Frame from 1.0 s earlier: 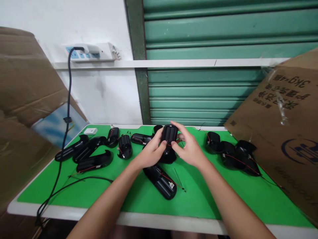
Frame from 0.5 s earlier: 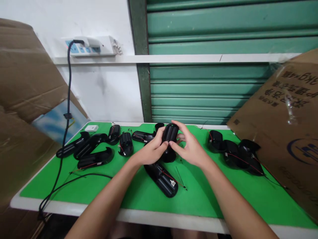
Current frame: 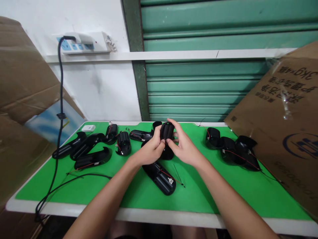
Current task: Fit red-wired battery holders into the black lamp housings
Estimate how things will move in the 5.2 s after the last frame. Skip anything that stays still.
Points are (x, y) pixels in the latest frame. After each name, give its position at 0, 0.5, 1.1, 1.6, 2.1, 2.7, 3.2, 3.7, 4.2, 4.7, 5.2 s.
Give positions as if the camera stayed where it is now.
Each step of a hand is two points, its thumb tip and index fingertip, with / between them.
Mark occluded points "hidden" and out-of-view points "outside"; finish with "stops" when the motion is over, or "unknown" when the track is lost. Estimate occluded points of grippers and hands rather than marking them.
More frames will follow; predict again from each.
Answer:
right hand: (168, 139)/(167, 119) (168, 138)/(169, 136) (167, 139)/(169, 142) (166, 137)/(166, 139) (167, 137)/(166, 138) (168, 137)/(168, 139) (168, 137)/(167, 138) (167, 137)/(167, 140) (172, 133)/(174, 114) (172, 138)/(170, 117) (169, 140)/(167, 119)

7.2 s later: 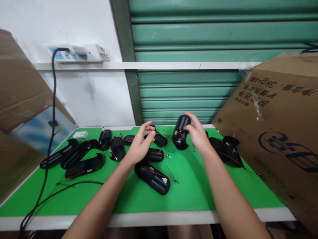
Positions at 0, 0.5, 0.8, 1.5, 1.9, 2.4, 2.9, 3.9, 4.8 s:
black lamp housing with red wire: (181, 132) (183, 140) hidden hidden hidden (190, 139) stops
black lamp housing with red wire: (160, 139) (160, 139) (160, 139) (158, 141) (157, 145) (157, 150) (158, 145) (156, 143) (156, 142)
left hand: (155, 131)/(153, 123) (154, 137)/(156, 136) (151, 133)/(153, 134) (141, 124)/(152, 139) (160, 145)/(164, 137) (161, 140)/(164, 136) (157, 135)/(163, 131) (155, 135)/(160, 127) (154, 136)/(156, 124)
right hand: (184, 128)/(182, 114) (184, 135)/(184, 127) (170, 132)/(169, 132) (166, 148)/(159, 125) (166, 133)/(165, 127) (161, 135)/(162, 133) (161, 136)/(160, 135) (160, 141)/(163, 130) (160, 141)/(161, 142)

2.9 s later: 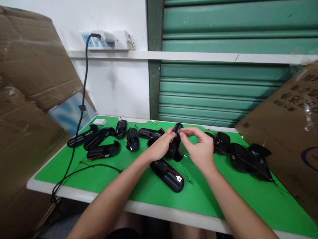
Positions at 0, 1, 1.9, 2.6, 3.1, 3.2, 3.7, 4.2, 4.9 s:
left hand: (176, 131)/(181, 127) (174, 131)/(179, 123) (173, 132)/(175, 120) (174, 133)/(177, 121) (178, 136)/(179, 123) (178, 137)/(180, 124) (179, 139)/(183, 128) (178, 140)/(179, 124) (178, 134)/(175, 119)
right hand: (181, 133)/(179, 131) (179, 137)/(183, 126) (179, 138)/(179, 139) (178, 138)/(179, 136) (180, 138)/(182, 117) (180, 139)/(183, 118) (180, 142)/(179, 121) (178, 141)/(179, 123) (178, 134)/(179, 120)

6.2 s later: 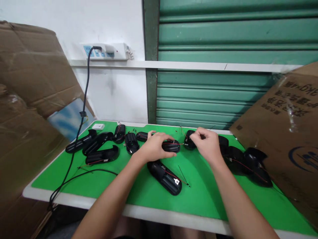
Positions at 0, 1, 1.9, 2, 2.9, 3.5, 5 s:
black lamp housing with red wire: (168, 146) (170, 140) (172, 148) (176, 155) (172, 147) (170, 141) (173, 141)
left hand: (176, 156)/(175, 142) (181, 145)/(172, 132) (173, 135)/(181, 142) (178, 142)/(183, 152) (174, 133)/(181, 135) (167, 130)/(174, 127) (172, 148)/(174, 128)
right hand: (192, 133)/(202, 141) (182, 142)/(176, 129) (182, 134)/(179, 128) (183, 133)/(177, 129) (176, 134)/(180, 134) (173, 140)/(167, 139) (175, 143)/(174, 143)

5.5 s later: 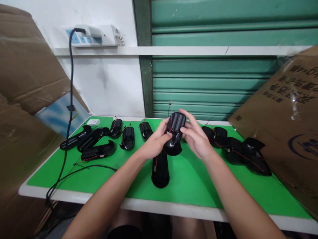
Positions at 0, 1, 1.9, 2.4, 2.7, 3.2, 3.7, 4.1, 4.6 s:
black lamp housing with red wire: (174, 133) (175, 135) (171, 136) (171, 139) (173, 139) (182, 142) stops
black lamp housing with red wire: (146, 131) (146, 131) (146, 131) (147, 131) (146, 129) (174, 128) (173, 136) (163, 128) (169, 136)
left hand: (175, 134)/(175, 118) (172, 135)/(172, 120) (174, 135)/(173, 119) (158, 130)/(147, 124) (155, 136)/(148, 122) (179, 134)/(163, 111) (177, 131)/(180, 130) (164, 119)/(164, 118) (179, 132)/(176, 127)
right hand: (179, 128)/(178, 111) (172, 137)/(172, 117) (174, 131)/(173, 115) (173, 131)/(174, 122) (176, 132)/(175, 124) (177, 125)/(177, 119) (188, 119)/(188, 120) (175, 129)/(177, 129) (183, 123)/(186, 123)

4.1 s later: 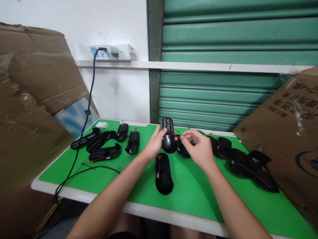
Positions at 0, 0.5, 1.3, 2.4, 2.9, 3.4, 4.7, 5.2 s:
black lamp housing with red wire: (168, 135) (174, 143) (175, 145) (171, 141) (173, 147) (174, 143) (173, 146) (173, 146)
left hand: (169, 127)/(169, 125) (183, 140)/(181, 135) (187, 145)/(183, 143) (179, 135)/(178, 134) (187, 149)/(183, 146) (176, 132)/(180, 133) (174, 146)/(179, 129) (174, 146)/(179, 134)
right hand: (180, 137)/(182, 137) (188, 131)/(190, 131) (187, 134)/(188, 133) (185, 134)/(187, 134) (185, 134)/(186, 134) (178, 135)/(183, 138) (176, 144)/(178, 136) (177, 144)/(178, 141)

